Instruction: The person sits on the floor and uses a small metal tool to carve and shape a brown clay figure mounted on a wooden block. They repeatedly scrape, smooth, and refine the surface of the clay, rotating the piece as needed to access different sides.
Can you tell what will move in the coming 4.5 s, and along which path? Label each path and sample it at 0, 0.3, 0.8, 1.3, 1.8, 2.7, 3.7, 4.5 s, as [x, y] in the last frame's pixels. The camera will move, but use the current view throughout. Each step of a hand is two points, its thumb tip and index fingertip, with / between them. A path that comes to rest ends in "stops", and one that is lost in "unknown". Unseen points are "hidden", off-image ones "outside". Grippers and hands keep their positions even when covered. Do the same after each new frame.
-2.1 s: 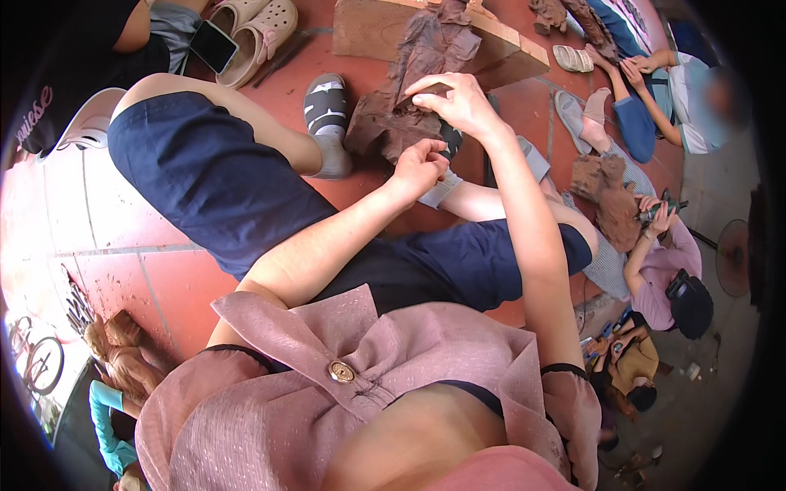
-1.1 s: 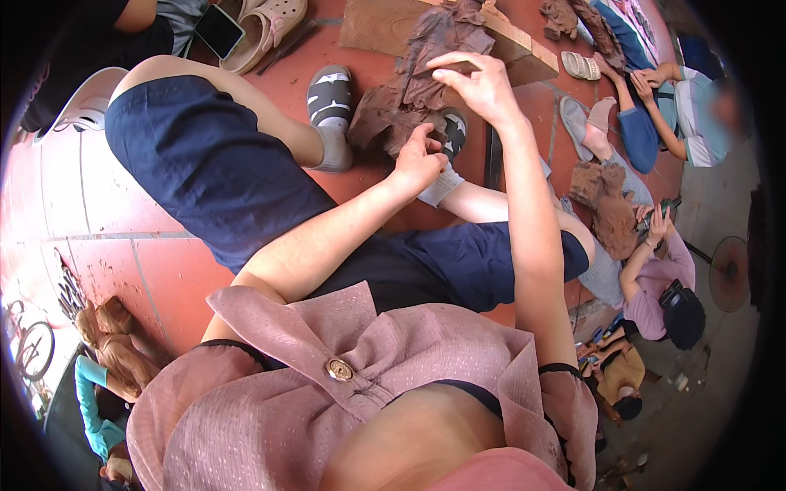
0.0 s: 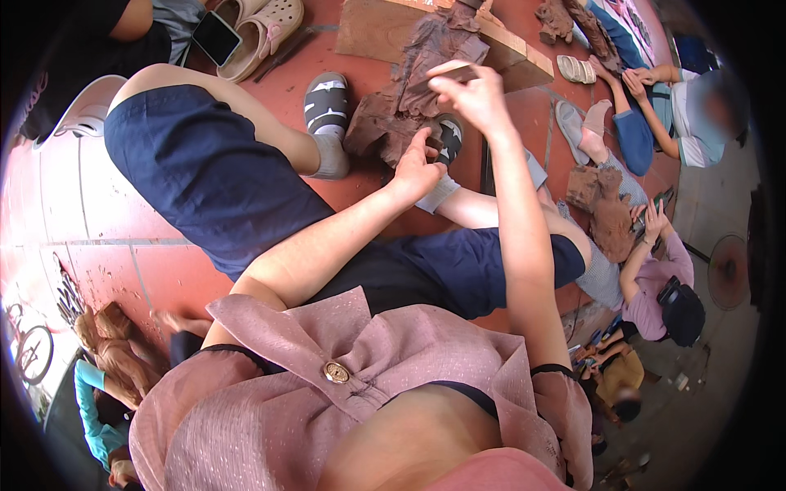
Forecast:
dark brown carved figure: [411, 88] [410, 93] [404, 95] [406, 96] [416, 109] [426, 96] [410, 91] [413, 85]
flat metal carving tool: [447, 76] [427, 81] [418, 67] [407, 71] [414, 73] [427, 71] [438, 38] [445, 63]
left hand: [442, 169]/[424, 132] [442, 171]/[426, 131] [443, 171]/[428, 133] [442, 168]/[425, 130] [444, 171]/[434, 131] [443, 159]/[439, 122] [442, 172]/[433, 129] [436, 163]/[424, 127]
right hand: [435, 83]/[432, 76] [418, 88]/[415, 82] [418, 64]/[415, 60] [406, 70]/[404, 68] [406, 74]/[408, 70] [417, 71]/[418, 70] [429, 42]/[428, 35] [435, 65]/[429, 59]

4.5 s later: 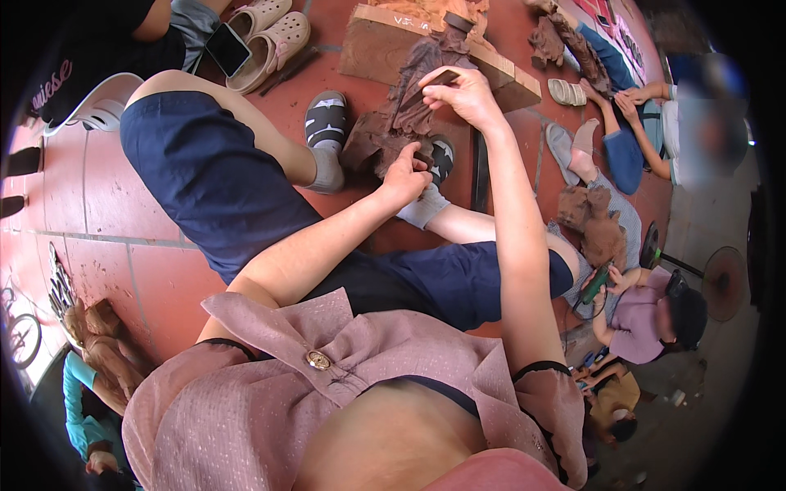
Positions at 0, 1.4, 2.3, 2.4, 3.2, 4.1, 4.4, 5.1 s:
dark brown carved figure: [407, 103] [427, 86] stops
flat metal carving tool: [437, 82] [393, 140] [395, 122] [393, 126] [391, 136] [396, 124] [394, 130] [395, 132]
left hand: [428, 179]/[417, 145] [402, 142]/[401, 149] [396, 141]/[400, 133] [395, 144]/[398, 136] [392, 151]/[398, 140] [399, 137]/[403, 123] stops
right hand: [428, 84]/[422, 78] [402, 140]/[394, 122] [400, 128]/[396, 100] [399, 131]/[395, 103] [398, 142]/[392, 113] [401, 131]/[395, 106] stops

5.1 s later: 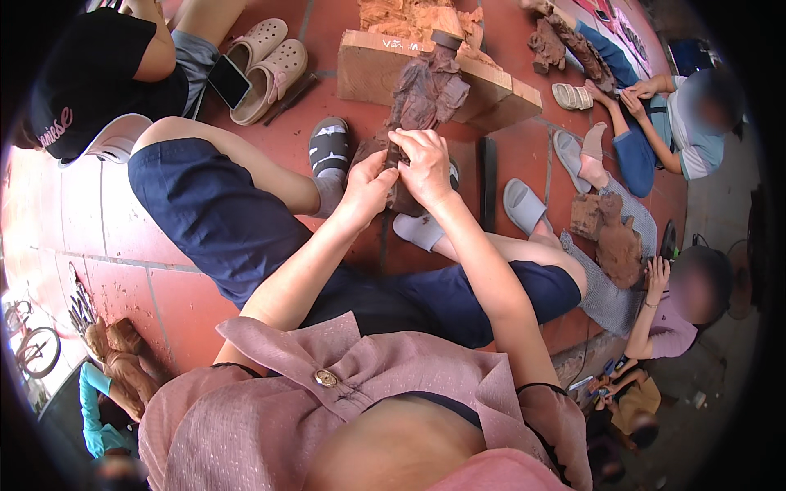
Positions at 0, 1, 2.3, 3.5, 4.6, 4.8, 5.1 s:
flat metal carving tool: [393, 157] [397, 114] [421, 121] [427, 113] [418, 127] [420, 125] [423, 110]
left hand: [396, 165]/[400, 147] [395, 130]/[396, 110] [418, 116]/[424, 104] [425, 121]/[424, 104] [418, 139]/[410, 114] [422, 144]/[412, 112] [419, 132]/[419, 109]
right hand: [400, 158]/[394, 134] [403, 123]/[401, 97] [431, 113]/[421, 94] [435, 122]/[425, 98] [430, 122]/[424, 101] [431, 118]/[425, 100] [431, 112]/[433, 92]

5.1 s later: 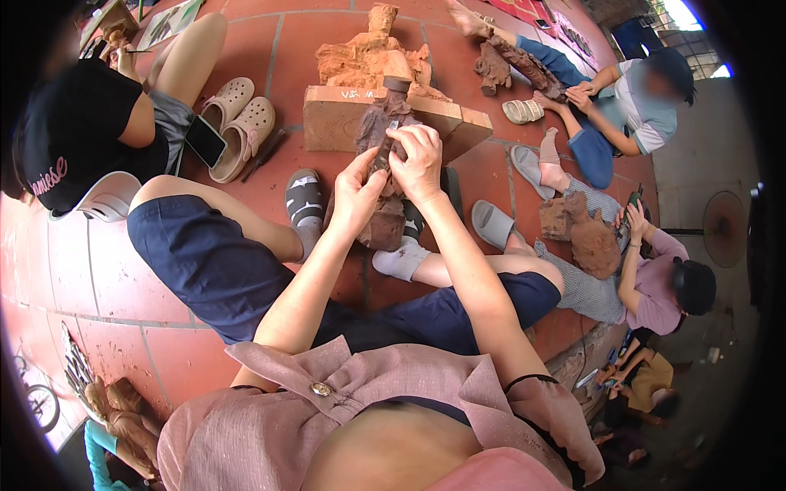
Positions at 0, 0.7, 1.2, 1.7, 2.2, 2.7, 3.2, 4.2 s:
flat metal carving tool: [384, 152] [377, 144] [369, 144] [372, 149] [378, 142] [370, 148] [368, 152] [370, 143]
left hand: [383, 173]/[381, 152] [373, 158]/[373, 142] [365, 153]/[367, 140] [369, 160]/[370, 145] [369, 166]/[369, 146] [365, 163]/[366, 146] [365, 168]/[362, 150] [368, 155]/[366, 134]
right hand: [393, 153]/[392, 134] [387, 145]/[392, 125] [384, 143]/[388, 125] [385, 148]/[386, 131] [384, 148]/[388, 129] [382, 147]/[383, 128] [381, 148]/[379, 132] [379, 146]/[383, 121]

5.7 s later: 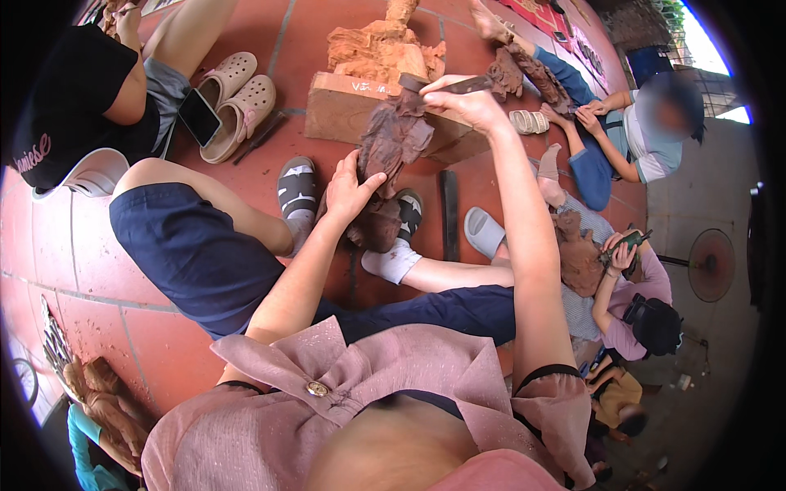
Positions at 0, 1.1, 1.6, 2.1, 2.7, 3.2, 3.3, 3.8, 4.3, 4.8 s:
dark brown carved figure: [388, 157] [387, 157] [391, 157] [387, 157] [389, 158] [386, 159] [385, 157] [391, 163] [397, 165] [409, 171]
flat metal carving tool: [462, 86] [466, 82] [452, 92] [465, 94] [461, 98] [494, 102] [513, 115] [628, 202] [564, 127] [528, 101]
left hand: [383, 176]/[354, 152] [382, 177]/[355, 152] [381, 176]/[354, 151] [382, 177]/[355, 151] [382, 176]/[353, 151] [380, 174]/[354, 147] [378, 173]/[352, 146] [385, 195]/[379, 153] [392, 166]/[370, 121] [388, 163]/[381, 121]
right hand: [428, 99]/[425, 95] [436, 94]/[435, 89] [426, 102]/[425, 96] [433, 100]/[435, 92] [428, 104]/[430, 97] [467, 96]/[468, 96] [487, 107]/[487, 106] [601, 190]/[601, 185] [539, 132]/[542, 125] [518, 91]/[519, 88]

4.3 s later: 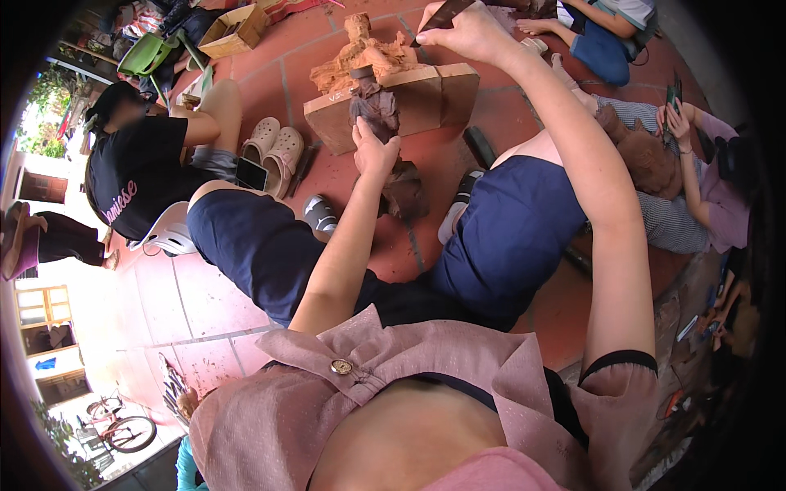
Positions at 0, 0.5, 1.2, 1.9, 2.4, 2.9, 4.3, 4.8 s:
dark brown carved figure: [384, 135] [386, 131] [355, 143] stops
flat metal carving tool: [442, 16] [429, 25] [420, 43] [396, 70] [383, 65] [382, 67] hidden hidden
left hand: [397, 142]/[363, 118] [389, 141]/[363, 112] [421, 170]/[420, 159] [386, 76]/[381, 67] [369, 77]/[381, 63] [366, 80]/[371, 70] [352, 73]/[352, 69] [363, 76]/[364, 71]
right hand: [424, 36]/[428, 30] [413, 24]/[416, 22] [396, 63]/[406, 63] [382, 99]/[379, 82] [376, 98]/[387, 80] [379, 100]/[395, 85] [364, 91]/[369, 77] [384, 96]/[383, 82]

